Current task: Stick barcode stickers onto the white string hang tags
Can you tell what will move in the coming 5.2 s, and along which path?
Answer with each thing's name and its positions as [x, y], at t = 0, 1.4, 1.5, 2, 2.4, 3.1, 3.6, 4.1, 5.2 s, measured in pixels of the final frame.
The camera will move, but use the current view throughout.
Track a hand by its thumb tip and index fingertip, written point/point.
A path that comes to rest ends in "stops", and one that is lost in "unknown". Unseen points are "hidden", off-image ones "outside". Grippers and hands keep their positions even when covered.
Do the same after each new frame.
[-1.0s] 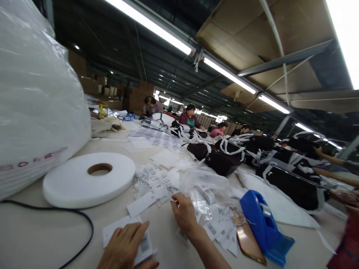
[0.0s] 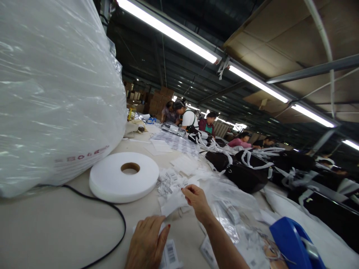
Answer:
white hang tag set with string: [174, 203] [176, 226] [180, 227] [184, 221] [193, 237] [187, 237] [185, 237] [172, 240] [163, 226]
left hand: [167, 228]/[167, 221] [156, 214]/[155, 219] [155, 223]/[159, 223] [164, 229]/[166, 219] [165, 222]/[168, 207] [170, 225]/[168, 236] [171, 234]/[173, 233] [157, 230]/[162, 236] [155, 232]/[160, 234]
right hand: [182, 187]/[185, 194] [186, 205]/[187, 200] [189, 206]/[188, 205] [193, 203]/[190, 208] [192, 204]/[189, 209] [190, 206]/[188, 211] [190, 207]/[188, 212] [192, 208]/[190, 213] [169, 245]/[169, 211]

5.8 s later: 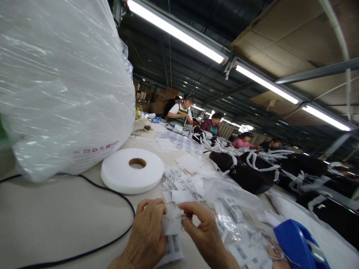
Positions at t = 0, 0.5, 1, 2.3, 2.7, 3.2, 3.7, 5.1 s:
white hang tag set with string: [172, 221] [177, 220] [195, 243] [175, 227] [187, 242] [176, 227] [173, 249] [173, 242]
left hand: [159, 224]/[167, 215] [175, 232]/[175, 205] [169, 217]/[169, 196] [179, 217]/[181, 228] [185, 225]/[181, 240] [180, 218]/[183, 238] [183, 223]/[189, 252] [180, 220]/[183, 249]
right hand: [186, 219]/[179, 212] [188, 213]/[183, 211] [195, 212]/[191, 205] [204, 214]/[198, 221] [203, 232]/[197, 214] [199, 231]/[194, 211] [191, 232]/[186, 230] [209, 235]/[206, 226]

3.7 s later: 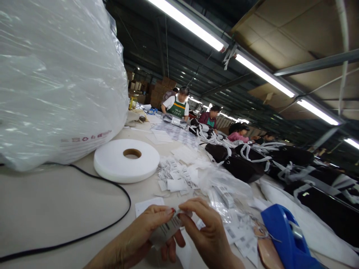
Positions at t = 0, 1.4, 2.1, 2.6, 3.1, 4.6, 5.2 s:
white hang tag set with string: [167, 230] [167, 224] [170, 217] [166, 216] [167, 227] [167, 226] [173, 238]
left hand: [177, 207]/[182, 233] [174, 204]/[177, 230] [174, 203]/[178, 228] [172, 199]/[176, 223] [176, 205]/[180, 235] [174, 209]/[175, 242] [179, 226]/[185, 233]
right hand: [185, 215]/[180, 213] [202, 217]/[199, 210] [184, 232]/[179, 228] [197, 237]/[193, 237] [203, 207]/[201, 213] [213, 194]/[209, 197] [213, 193]/[211, 197]

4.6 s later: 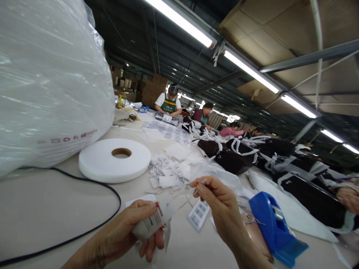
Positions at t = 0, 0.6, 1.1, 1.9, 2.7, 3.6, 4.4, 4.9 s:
white hang tag set with string: [154, 219] [160, 230] [158, 229] [178, 238] [166, 232] outside [172, 266] [178, 265]
left hand: [161, 203]/[163, 234] [166, 218]/[172, 224] [165, 209]/[176, 224] [179, 232]/[175, 252] [183, 248]/[183, 216] [182, 265]/outside unknown
right hand: [198, 185]/[195, 188] [198, 184]/[196, 188] [201, 185]/[201, 188] [216, 186]/[215, 188] [185, 180]/[185, 184] [189, 189]/[187, 194] [181, 192]/[179, 194] [192, 189]/[192, 187]

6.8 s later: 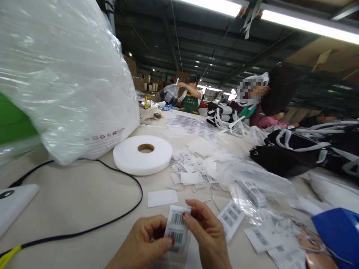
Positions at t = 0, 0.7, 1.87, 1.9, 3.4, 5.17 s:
curled strip of barcode stickers: [177, 229] [171, 230] [171, 224] [172, 225] [137, 216] [137, 216]
single barcode sticker: hidden hidden [182, 212] [183, 212] [165, 248] [165, 214]
left hand: [175, 242]/[176, 240] [172, 231]/[174, 236] [166, 233]/[169, 241] [165, 231]/[168, 240] [165, 230]/[161, 238] [161, 230]/[162, 211]
right hand: [187, 216]/[188, 205] [174, 234]/[169, 223] [188, 211]/[183, 214] [190, 210]/[185, 212] [175, 249]/[176, 220] unknown

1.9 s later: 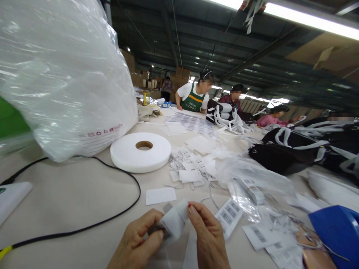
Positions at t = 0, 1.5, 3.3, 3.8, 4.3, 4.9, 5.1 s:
curled strip of barcode stickers: [170, 223] [135, 214] stops
single barcode sticker: [182, 210] [162, 247] [163, 212] [170, 227] [165, 233] [166, 218] [170, 231]
left hand: [163, 230]/[166, 239] [162, 229]/[159, 236] [159, 228]/[160, 209] [156, 250]/[173, 230] [156, 238]/[161, 214] [164, 220]/[159, 232] [166, 234]/[158, 246]
right hand: [189, 209]/[184, 210] [173, 248]/[175, 219] unknown

